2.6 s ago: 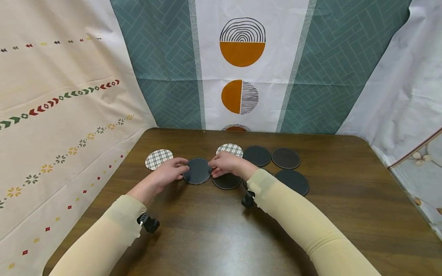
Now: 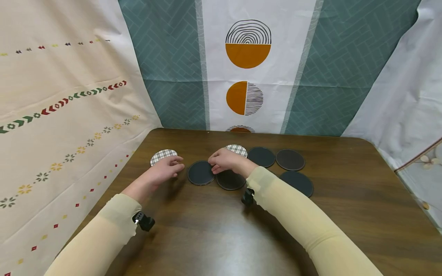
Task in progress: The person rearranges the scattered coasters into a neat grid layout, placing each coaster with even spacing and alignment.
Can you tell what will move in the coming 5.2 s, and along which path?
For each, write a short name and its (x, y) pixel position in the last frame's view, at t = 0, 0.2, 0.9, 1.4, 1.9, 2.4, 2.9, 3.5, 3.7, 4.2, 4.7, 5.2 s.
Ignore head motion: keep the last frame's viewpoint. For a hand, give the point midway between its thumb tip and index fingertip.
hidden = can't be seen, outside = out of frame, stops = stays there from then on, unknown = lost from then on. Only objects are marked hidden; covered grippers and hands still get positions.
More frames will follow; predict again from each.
white plaid coaster: (164, 159) (164, 159) (164, 159) (164, 159) (164, 159) (164, 159) (167, 158) (169, 157) (170, 156) (176, 153) (184, 148) (196, 145)
left hand: (181, 163) (174, 161) (152, 157) (146, 155) (149, 154) (151, 153) (156, 151) (158, 151) (159, 151) (164, 149) (173, 145) (184, 141)
right hand: (206, 161) (203, 159) (190, 154) (183, 153) (182, 153) (178, 154) (178, 154) (180, 152) (181, 150) (185, 149) (195, 143) (206, 141)

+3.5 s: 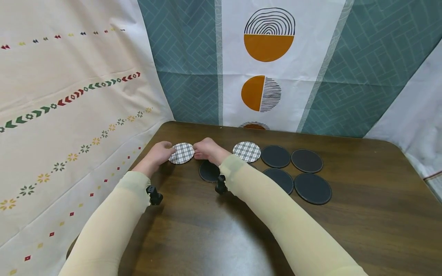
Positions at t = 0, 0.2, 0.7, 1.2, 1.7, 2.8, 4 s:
white plaid coaster: (181, 153) (182, 152) (188, 149) (197, 145) (209, 142) (220, 144) (220, 148)
left hand: (170, 147) (171, 146) (176, 145) (185, 141) (197, 137) (209, 138) (210, 140)
right hand: (192, 148) (193, 146) (198, 145) (207, 139) (219, 138) (229, 141) (230, 144)

